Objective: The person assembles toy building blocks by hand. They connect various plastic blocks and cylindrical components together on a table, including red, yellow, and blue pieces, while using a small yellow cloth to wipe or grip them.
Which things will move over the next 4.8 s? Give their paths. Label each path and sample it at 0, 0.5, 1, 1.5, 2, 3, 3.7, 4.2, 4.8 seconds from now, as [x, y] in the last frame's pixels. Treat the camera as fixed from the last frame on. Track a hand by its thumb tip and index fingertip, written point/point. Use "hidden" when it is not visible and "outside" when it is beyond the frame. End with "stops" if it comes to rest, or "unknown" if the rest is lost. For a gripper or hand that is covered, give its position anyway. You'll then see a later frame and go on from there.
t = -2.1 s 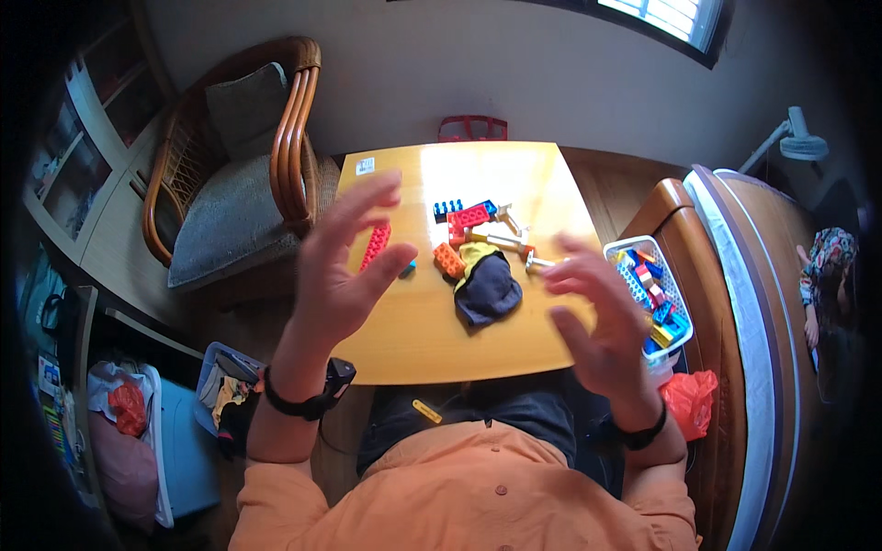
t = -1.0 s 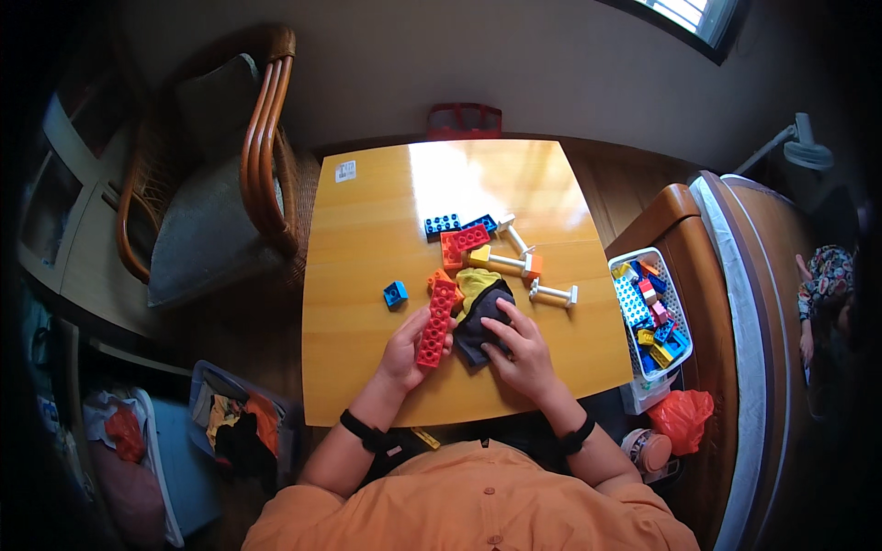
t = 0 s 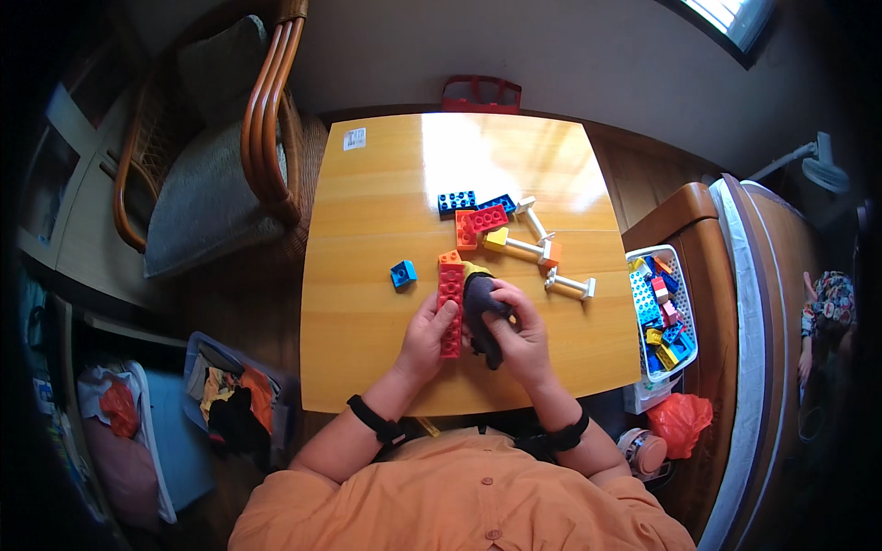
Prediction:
long red building brick: [451, 310] [454, 295] [455, 312] [465, 317] [472, 335] [461, 320] [470, 349] [451, 321] [466, 327]
yellow and gray cloth: [482, 314] [469, 324] [471, 348] [488, 326] [523, 323] [469, 355] [517, 334] [476, 359] [487, 337]
left hand: [449, 301]/[462, 292] [446, 297]/[465, 281] [453, 309]/[465, 285] [456, 306]/[475, 294] [463, 314]/[483, 306] [451, 303]/[465, 286] [477, 330]/[492, 311] [433, 295]/[460, 284] [464, 310]/[471, 289]
right hand: [486, 319]/[490, 299] [460, 343]/[456, 325] [463, 363]/[459, 348] [479, 338]/[480, 313] [511, 305]/[510, 283] [466, 363]/[464, 340] [514, 311]/[509, 295] [469, 367]/[469, 342] [481, 335]/[487, 312]

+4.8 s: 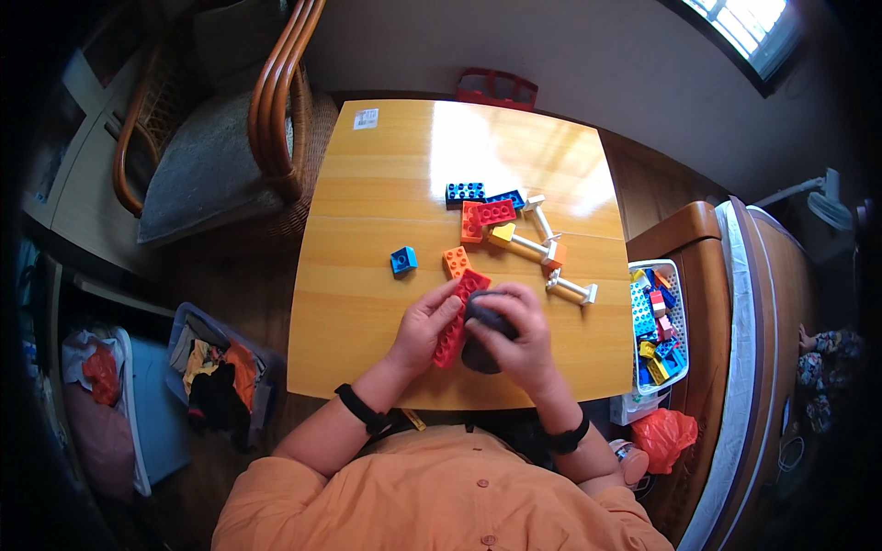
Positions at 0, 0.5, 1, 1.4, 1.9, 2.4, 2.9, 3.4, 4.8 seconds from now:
long red building brick: [459, 318] [443, 307] [466, 282] [448, 309] [449, 309] [451, 309] [452, 309] [457, 338] [465, 324]
yellow and gray cloth: [487, 329] [501, 331] [466, 327] [509, 310] [512, 304] [539, 328] [520, 321] [489, 312] [507, 306]
left hand: [457, 300]/[466, 280] [430, 283]/[445, 266] [442, 294]/[460, 276] [437, 288]/[453, 275] [435, 286]/[452, 275] [437, 288]/[453, 275] [442, 287]/[457, 274] [456, 304]/[472, 293] [458, 303]/[476, 289]
right hand: [473, 327]/[482, 304] [491, 345]/[493, 310] [468, 339]/[469, 298] [519, 307]/[524, 269] [552, 309]/[551, 293] [590, 282]/[577, 270] [540, 325]/[544, 321] [502, 298]/[505, 281] [503, 303]/[517, 282]

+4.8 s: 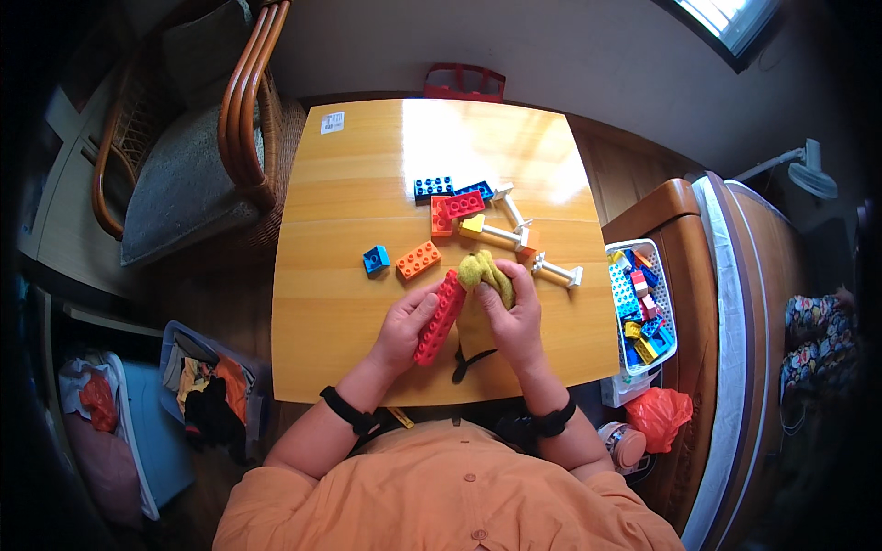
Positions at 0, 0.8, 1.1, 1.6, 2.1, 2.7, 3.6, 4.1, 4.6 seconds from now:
long red building brick: [440, 317] [428, 300] [425, 305] [425, 303] [419, 289] [416, 295] [432, 296] [425, 281] [434, 292]
yellow and gray cloth: [480, 296] [447, 315] [457, 326] [445, 349] [431, 315] [476, 322] [481, 313] [435, 347] [479, 312]
left hand: [430, 296]/[448, 282] [412, 286]/[435, 272] [401, 282]/[427, 272] [421, 292]/[430, 273] [401, 280]/[421, 269] [406, 285]/[405, 260] [433, 302]/[439, 271] [404, 278]/[429, 264] [417, 279]/[442, 282]
right hand: [475, 293]/[487, 271] [441, 332]/[447, 306] [449, 328]/[458, 304] [438, 367]/[439, 343] [436, 339]/[434, 313] [468, 330]/[481, 310] [477, 311]/[490, 289] [427, 354]/[424, 334] [479, 298]/[487, 276]

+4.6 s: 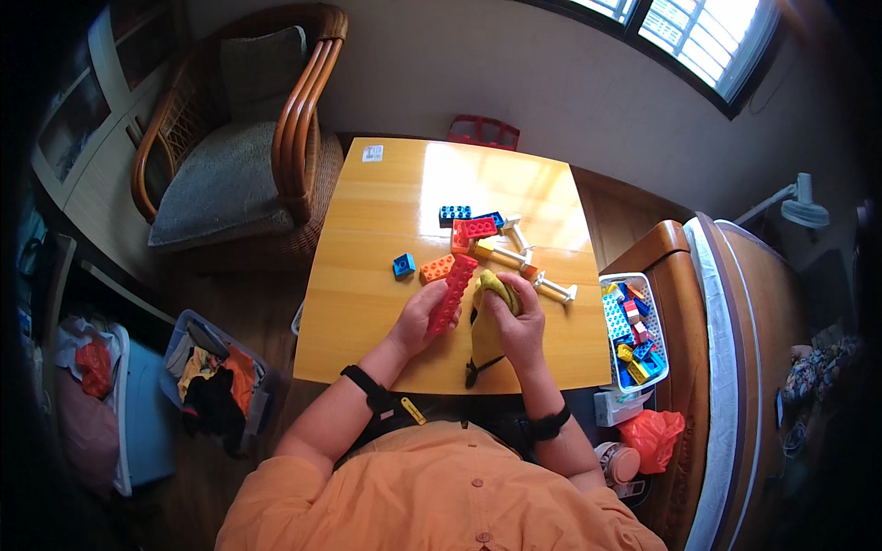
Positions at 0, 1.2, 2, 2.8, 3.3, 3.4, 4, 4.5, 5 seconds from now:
long red building brick: [452, 293] [450, 276] [451, 278] [447, 286] [443, 285] [443, 285] [464, 272] [478, 280] [474, 284]
yellow and gray cloth: [489, 310] [475, 315] [476, 319] [471, 317] [470, 316] [471, 316] [490, 278] [504, 286] [502, 285]
left hand: [440, 280]/[460, 287] [438, 266]/[454, 265] [442, 269]/[459, 268] [430, 271]/[453, 268] [430, 274]/[454, 271] [430, 274]/[454, 272] [457, 257]/[471, 246] [480, 274]/[486, 261] [466, 271]/[489, 272]
right hand: [490, 299]/[497, 281] [471, 291]/[475, 276] [474, 294]/[478, 278] [465, 300]/[471, 284] [467, 298]/[473, 283] [467, 297]/[474, 282] [484, 270]/[489, 253] [510, 269]/[518, 259] [509, 271]/[514, 261]

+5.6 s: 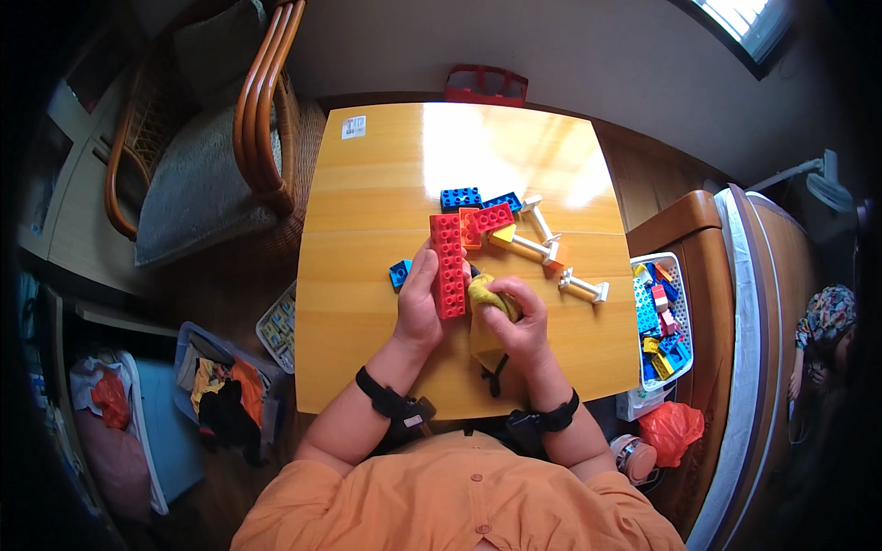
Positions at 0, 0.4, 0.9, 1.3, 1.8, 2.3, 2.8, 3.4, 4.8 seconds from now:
long red building brick: [449, 266] [449, 267] [436, 260] [468, 270] [480, 303] [437, 253] [459, 268] [490, 300] [482, 287]
yellow and gray cloth: [487, 311] [488, 300] [470, 309] [481, 301] [516, 298] [464, 308] [503, 306] [520, 288] [511, 335]
left hand: [428, 252]/[451, 237] [423, 249]/[450, 235] [415, 245]/[449, 242] [452, 258]/[473, 241] [483, 288]/[498, 272] [425, 244]/[427, 214] [466, 284]/[454, 241] [495, 299]/[495, 265] [463, 288]/[475, 259]
right hand: [479, 312]/[483, 297] [490, 302]/[489, 282] [463, 319]/[465, 302] [476, 311]/[481, 289] [517, 283]/[522, 267] [458, 328]/[455, 296] [506, 277]/[514, 261] [531, 268]/[541, 251] [474, 319]/[504, 273]

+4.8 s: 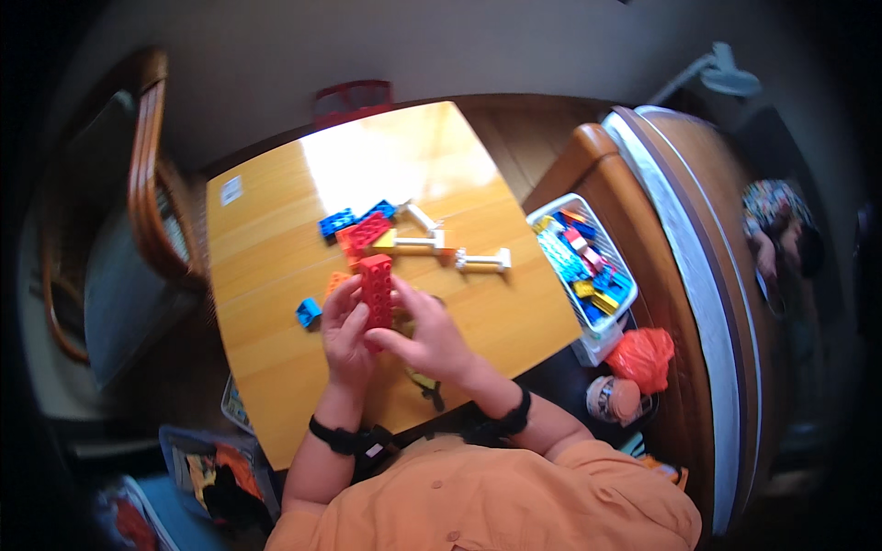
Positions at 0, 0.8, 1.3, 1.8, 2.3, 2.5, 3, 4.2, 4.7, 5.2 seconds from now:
long red building brick: [376, 302] [588, 236] [583, 228] stops
yellow and gray cloth: [420, 365] [420, 365] [420, 365] [420, 365] [420, 365] [420, 365] [420, 365] [420, 365] [386, 278] [380, 281]
white pillar with yellow and orange end blocks: [413, 244] [413, 244] [413, 244] [413, 244] [413, 244] [413, 244] [413, 244] [364, 300] [400, 318] [397, 319]
left hand: [359, 309]/[360, 278] [383, 301]/[393, 287] [386, 301]/[396, 291] [377, 294]/[389, 284] [356, 294]/[369, 285] [354, 291]/[366, 281] [368, 294]/[380, 287] [356, 291]/[371, 275] [378, 295]/[399, 301] [381, 295]/[401, 310]
right hand: [378, 334]/[391, 281] [589, 243]/[602, 225] [466, 260]/[455, 272] outside [684, 371]/[681, 368] [666, 374]/[665, 368] [606, 291]/[603, 286] [415, 301]/[415, 269] [401, 275]/[398, 255] [403, 266]/[388, 251]

